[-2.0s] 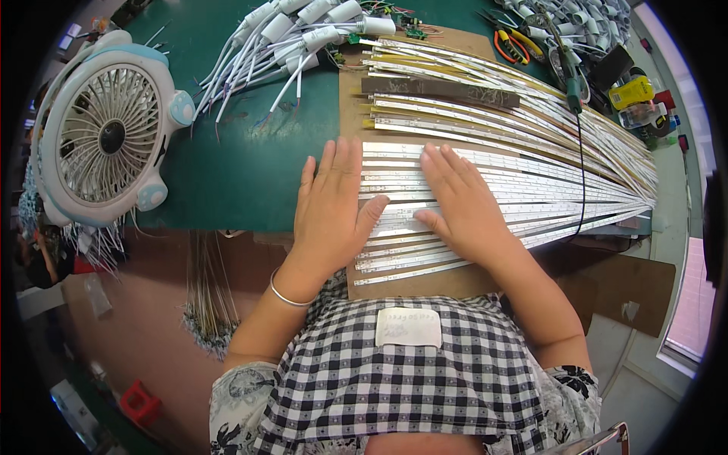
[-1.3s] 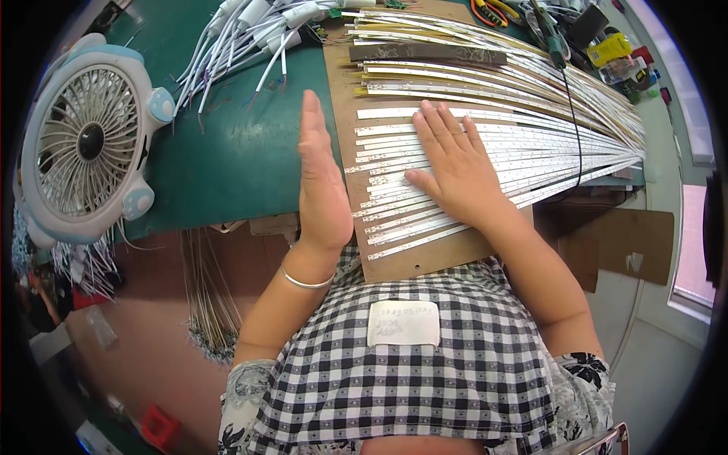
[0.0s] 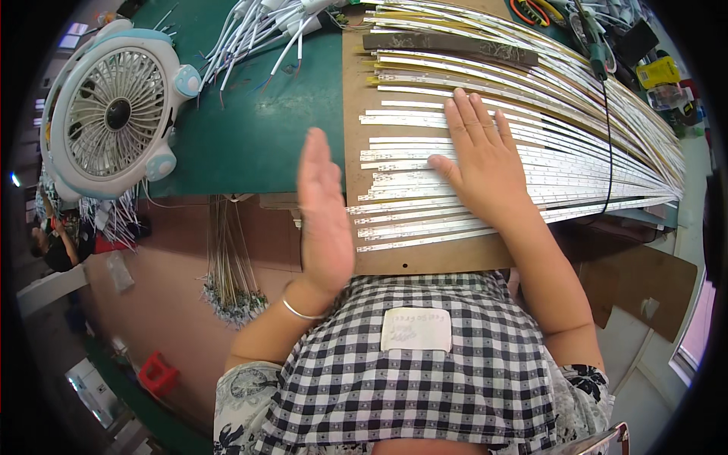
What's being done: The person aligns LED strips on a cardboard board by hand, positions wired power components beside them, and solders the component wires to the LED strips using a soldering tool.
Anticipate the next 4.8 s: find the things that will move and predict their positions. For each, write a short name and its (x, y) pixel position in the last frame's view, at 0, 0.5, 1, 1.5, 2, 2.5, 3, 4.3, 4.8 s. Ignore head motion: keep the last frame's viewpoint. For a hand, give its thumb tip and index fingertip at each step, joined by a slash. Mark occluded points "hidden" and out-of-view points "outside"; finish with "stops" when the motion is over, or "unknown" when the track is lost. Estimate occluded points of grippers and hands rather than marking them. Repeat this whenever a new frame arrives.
bunch of white LED strips: (529, 176) (522, 166) (525, 172) (511, 170) (497, 162) (517, 169) stops
dark flat metal bar: (452, 45) (452, 45) (452, 45) (469, 43) (490, 131) (472, 166) stops
green soldering gun: (596, 57) (596, 57) (596, 57) (596, 57) (596, 57) (596, 57) (596, 57) (596, 57) (586, 40)
bunch of white wired power components: (273, 20) (273, 20) (273, 20) (273, 20) (273, 20) (273, 20) outside (321, 18) (329, 23)
right hand: (429, 155)/(451, 102) (428, 152)/(444, 103) (437, 173)/(457, 117) (497, 51)/(490, 27) (507, 170)/(520, 158) (447, 83)/(453, 7) outside (408, 69)/(348, 6) (595, 29)/(602, 47)

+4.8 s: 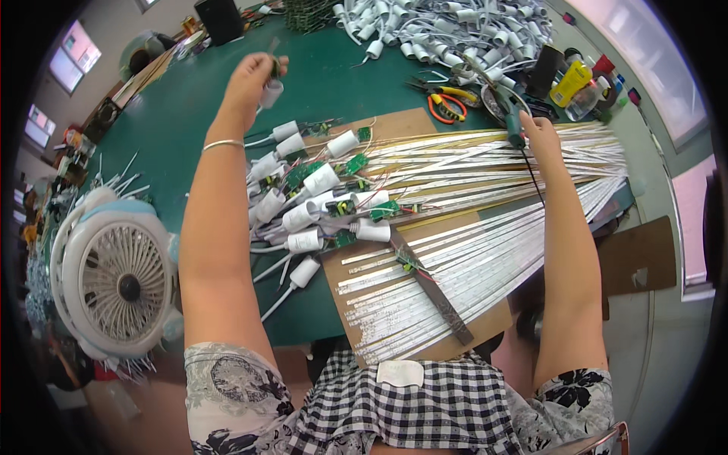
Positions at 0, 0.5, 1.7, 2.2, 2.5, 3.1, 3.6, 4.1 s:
green soldering gun: (513, 125) (598, 118) (412, 351) (409, 351) (418, 352) (463, 398) (461, 398) (453, 395)
white wired power component: (271, 93) hidden (335, 393) (332, 399) (336, 392) (343, 381) stops
left hand: (271, 57)/(279, 60) (362, 297)/(368, 292) (379, 391)/(384, 390) (381, 401)/(377, 396) (342, 402)/(342, 399) (352, 377)/(352, 376) stops
right hand: (519, 114)/(529, 121) (574, 122)/(596, 132) (391, 395)/(390, 379) (392, 394)/(391, 386) (393, 393)/(394, 383) (447, 409)/(443, 391) (444, 410)/(440, 399) (435, 407)/(437, 396)

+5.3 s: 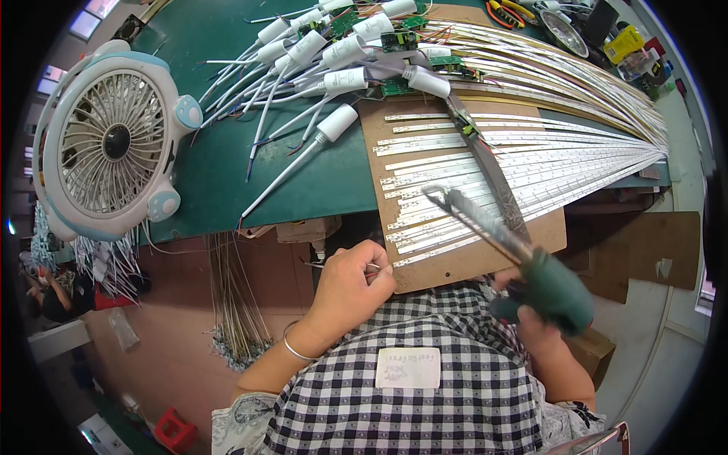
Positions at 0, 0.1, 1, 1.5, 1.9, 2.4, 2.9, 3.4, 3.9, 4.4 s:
green soldering gun: (548, 284) (542, 256) (514, 239) (498, 230) (549, 256) (525, 304) (535, 304) (569, 295) stops
white wired power component: (370, 271) (370, 270) (357, 271) (377, 267) hidden hidden hidden hidden (348, 271) (348, 271)
white wired power component: (338, 122) (338, 122) (338, 122) (338, 122) (338, 122) (338, 122) (338, 122) (338, 122) (290, 150) (283, 170)
left hand: (385, 272)/(377, 270) (386, 272)/(378, 270) (374, 275)/(374, 262) (389, 261)/(388, 254) (385, 260)/(386, 255) (381, 259)/(383, 256) (380, 257)/(383, 255) (381, 276)/(378, 273) (269, 160)/(284, 121) (308, 178)/(306, 143)
right hand: (506, 311)/(510, 256) (503, 293)/(509, 216) unknown

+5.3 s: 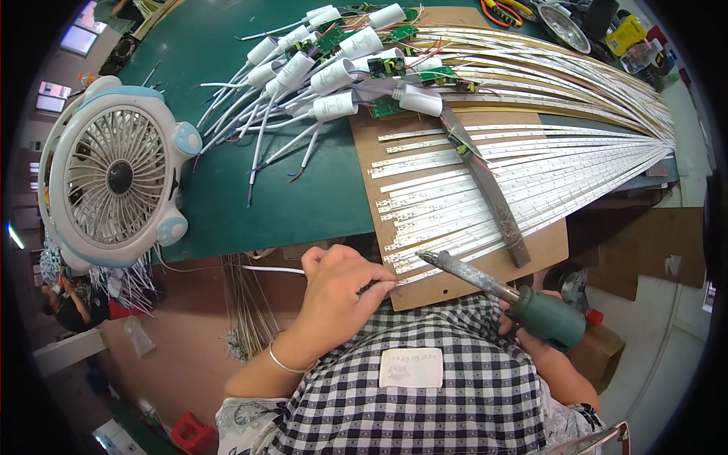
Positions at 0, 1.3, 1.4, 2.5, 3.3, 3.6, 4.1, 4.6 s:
green soldering gun: (539, 314) (516, 315) (516, 315) (535, 277) (484, 227) stops
white wired power component: (347, 279) (369, 278) (369, 278) (372, 277) (373, 277) (371, 281) hidden hidden
left hand: (387, 292)/(390, 284) (384, 278)/(382, 274) (384, 278)/(382, 274) (386, 281)/(382, 277) (390, 278)/(385, 275) (391, 285)/(388, 274) (392, 284)/(396, 276) (392, 273)/(393, 266)
right hand: (505, 334)/(505, 308) (491, 329)/(494, 312) (491, 328)/(494, 312) (495, 313)/(485, 271) (462, 270)/(454, 188) (463, 273)/(456, 194) unknown

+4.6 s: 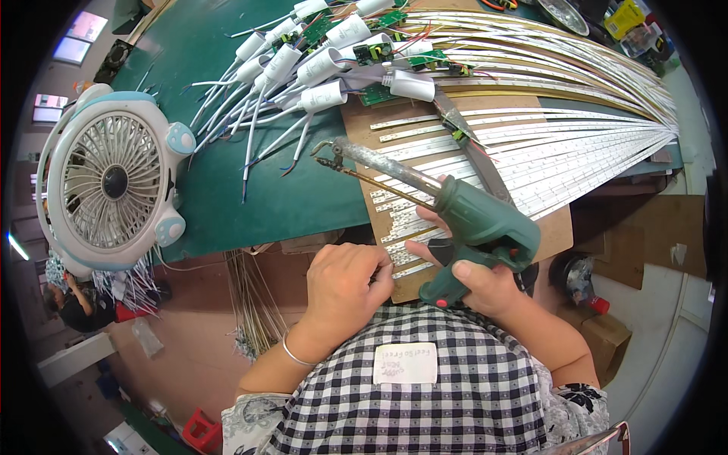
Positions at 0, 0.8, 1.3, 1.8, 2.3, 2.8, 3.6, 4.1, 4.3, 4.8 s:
green soldering gun: (478, 218) (524, 317) (502, 318) (493, 235) (479, 227) (477, 226) (477, 220) (519, 322) (509, 319) (514, 313)
left hand: (383, 269)/(383, 263) (378, 270)/(374, 268) (372, 268)/(370, 267) (381, 270)/(378, 267) (380, 271)/(377, 268) (376, 293)/(369, 279) (378, 284)/(373, 282) (367, 282)/(367, 282) stops
right hand: (452, 268)/(441, 192) (494, 329)/(495, 313) (483, 332)/(483, 309) (465, 284)/(452, 207) (449, 278)/(436, 205) (448, 273)/(437, 203) (450, 267)/(438, 198) (496, 335)/(494, 311) (492, 336)/(488, 317) (489, 334)/(488, 312)

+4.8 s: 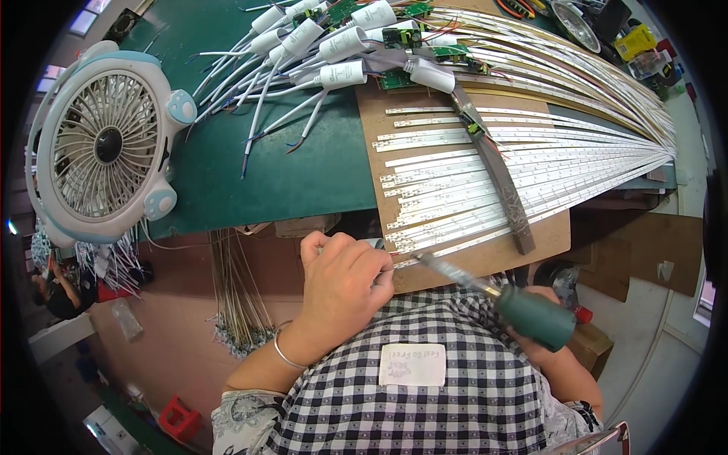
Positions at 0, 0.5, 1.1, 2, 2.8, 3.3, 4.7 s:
green soldering gun: (527, 313) (564, 263) (532, 242) (658, 242) (637, 245) (561, 317) (527, 320)
white wired power component: (373, 245) hidden hidden (380, 272) (380, 272) hidden hidden
white wired power component: hidden hidden hidden hidden (356, 64) (324, 215) (321, 216)
left hand: (383, 270)/(382, 270) (383, 280)/(384, 277) (386, 282)/(386, 275) (392, 131)/(404, 85) (383, 136)/(394, 122) (392, 270)/(402, 263) (388, 273)/(402, 263)
right hand: (500, 334)/(501, 311) (535, 298)/(519, 225) (506, 283)/(496, 203) (643, 265)/(633, 208) (620, 273)/(605, 218) (534, 336)/(540, 302) (506, 334)/(510, 308)

